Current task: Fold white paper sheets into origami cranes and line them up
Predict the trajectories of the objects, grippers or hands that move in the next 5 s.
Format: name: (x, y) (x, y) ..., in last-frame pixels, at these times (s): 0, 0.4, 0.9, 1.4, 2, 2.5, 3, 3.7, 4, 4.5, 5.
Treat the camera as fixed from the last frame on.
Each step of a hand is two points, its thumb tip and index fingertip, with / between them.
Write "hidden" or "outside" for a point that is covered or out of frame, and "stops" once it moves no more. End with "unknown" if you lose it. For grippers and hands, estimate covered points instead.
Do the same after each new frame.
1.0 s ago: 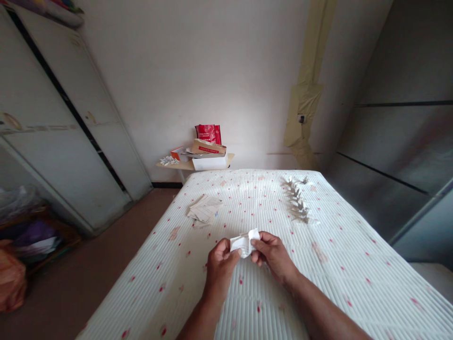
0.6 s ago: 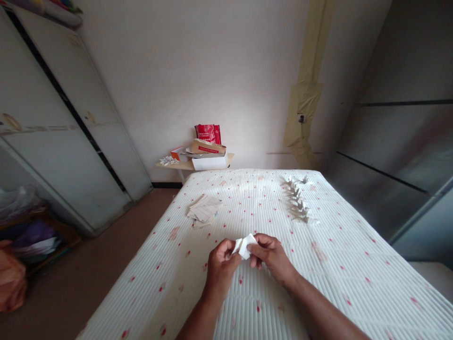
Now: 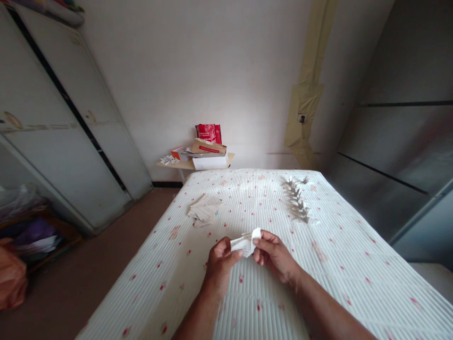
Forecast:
left hand: (242, 252)/(237, 252) (243, 252)/(240, 253) (241, 249)/(242, 254) (239, 246)/(239, 249) (239, 248)/(239, 251) (242, 250)/(243, 251) (235, 245)/(236, 245) (235, 246)/(237, 248) (239, 249)/(241, 250) stops
right hand: (254, 240)/(252, 244) (252, 242)/(251, 246) (253, 240)/(252, 246) (251, 242)/(252, 248) (252, 248)/(250, 242) (247, 248)/(242, 249) (262, 233)/(257, 228) (254, 240)/(255, 244) (250, 242)/(253, 247) (248, 246)/(247, 250) (251, 240)/(251, 247)

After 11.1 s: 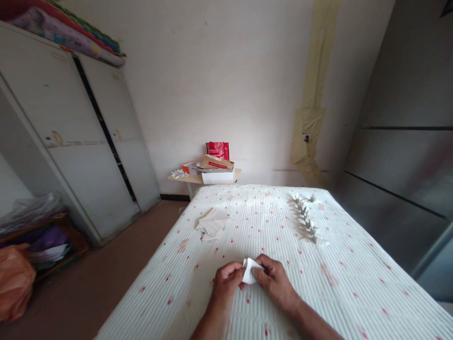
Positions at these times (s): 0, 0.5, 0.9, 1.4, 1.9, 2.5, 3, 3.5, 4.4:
small creased white paper sheet: (250, 270) (250, 269) (248, 257) (250, 261) (247, 258) (247, 257) (247, 258) (247, 259) (246, 261)
left hand: (246, 268)/(250, 272) (244, 265)/(248, 269) (236, 261)/(238, 260) (243, 265)/(246, 265) (237, 261)/(239, 261) (238, 260)/(239, 262) (242, 261)/(243, 263) (243, 261)/(244, 266) (241, 265)/(245, 270)
right hand: (254, 268)/(255, 275) (255, 266)/(255, 274) (257, 262)/(259, 269) (256, 263)/(259, 274) (257, 262)/(260, 271) (259, 265)/(256, 251) (253, 269)/(247, 260) (252, 267)/(246, 265) (251, 271)/(244, 264)

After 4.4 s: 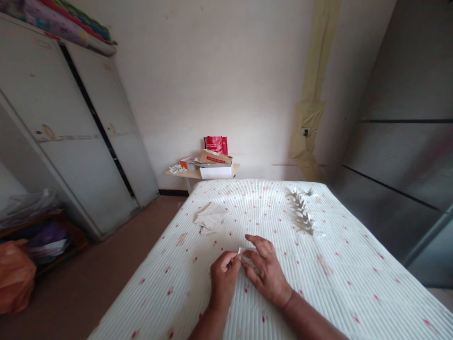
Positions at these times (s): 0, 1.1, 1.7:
left hand: (239, 257)/(242, 261) (233, 254)/(238, 256) (247, 246)/(250, 245)
right hand: (248, 262)/(242, 256) (258, 248)/(256, 253) (256, 253)/(254, 259)

